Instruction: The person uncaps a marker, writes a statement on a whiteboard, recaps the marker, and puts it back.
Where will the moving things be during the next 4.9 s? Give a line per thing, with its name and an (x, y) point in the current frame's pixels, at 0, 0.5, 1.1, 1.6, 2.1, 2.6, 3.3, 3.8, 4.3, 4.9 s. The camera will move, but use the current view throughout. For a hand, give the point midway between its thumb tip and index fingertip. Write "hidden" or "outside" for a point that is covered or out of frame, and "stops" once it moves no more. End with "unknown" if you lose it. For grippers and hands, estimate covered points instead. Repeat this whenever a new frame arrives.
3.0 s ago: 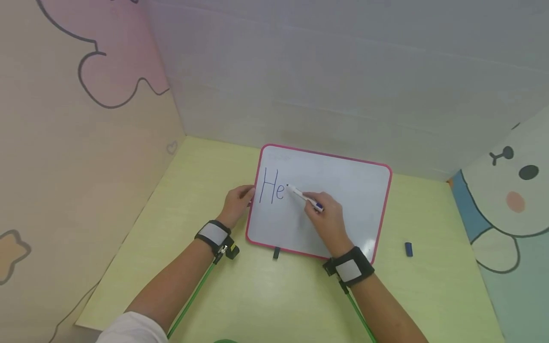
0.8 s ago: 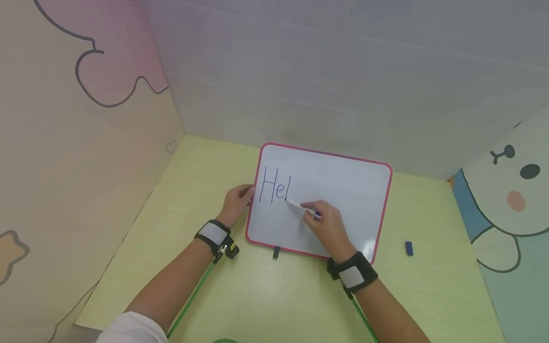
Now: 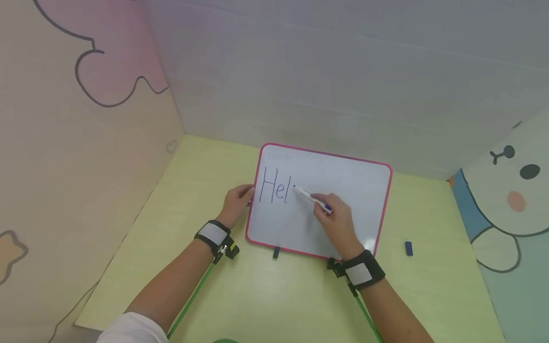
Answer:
white marker with blue end: (313, 199) (313, 191) (311, 194) (310, 204) (309, 210) (310, 211) (322, 208) (321, 208) stops
right hand: (313, 201) (312, 192) (310, 196) (309, 206) (307, 212) (309, 213) (321, 209) (320, 208) stops

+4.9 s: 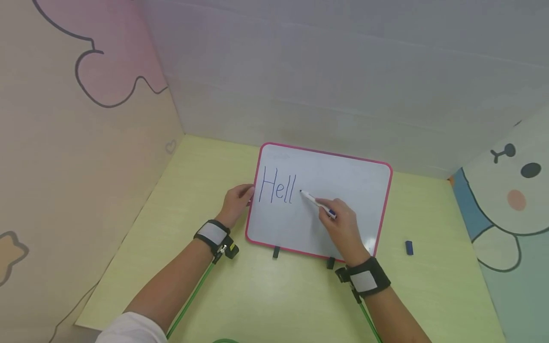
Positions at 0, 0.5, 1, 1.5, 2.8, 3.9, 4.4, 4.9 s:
white marker with blue end: (318, 204) (316, 202) (315, 206) (315, 209) (319, 202) (336, 210) stops
right hand: (317, 205) (315, 204) (313, 207) (315, 211) (318, 204) (336, 211) stops

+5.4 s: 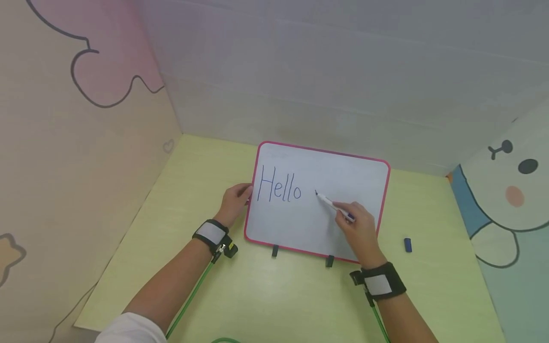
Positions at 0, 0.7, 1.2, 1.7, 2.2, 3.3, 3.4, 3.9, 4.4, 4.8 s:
white marker with blue end: (335, 208) (336, 213) (337, 213) (338, 206) (339, 207) (342, 214) (342, 213) (345, 206) (355, 210) (354, 213)
right hand: (335, 209) (336, 215) (337, 214) (338, 207) (338, 208) (341, 215) (341, 213) (345, 207) (356, 212) (353, 215)

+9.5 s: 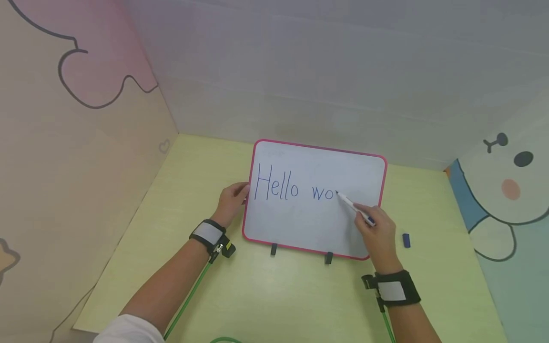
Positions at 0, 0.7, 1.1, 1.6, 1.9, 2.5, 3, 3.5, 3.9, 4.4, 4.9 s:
white marker with blue end: (356, 209) (356, 215) (356, 215) (356, 212) (356, 209) (359, 208) (366, 210) (366, 209) (364, 207) (365, 201) (364, 199)
right hand: (355, 210) (355, 216) (355, 216) (355, 214) (356, 210) (358, 209) (366, 212) (366, 210) (364, 208) (365, 203) (364, 201)

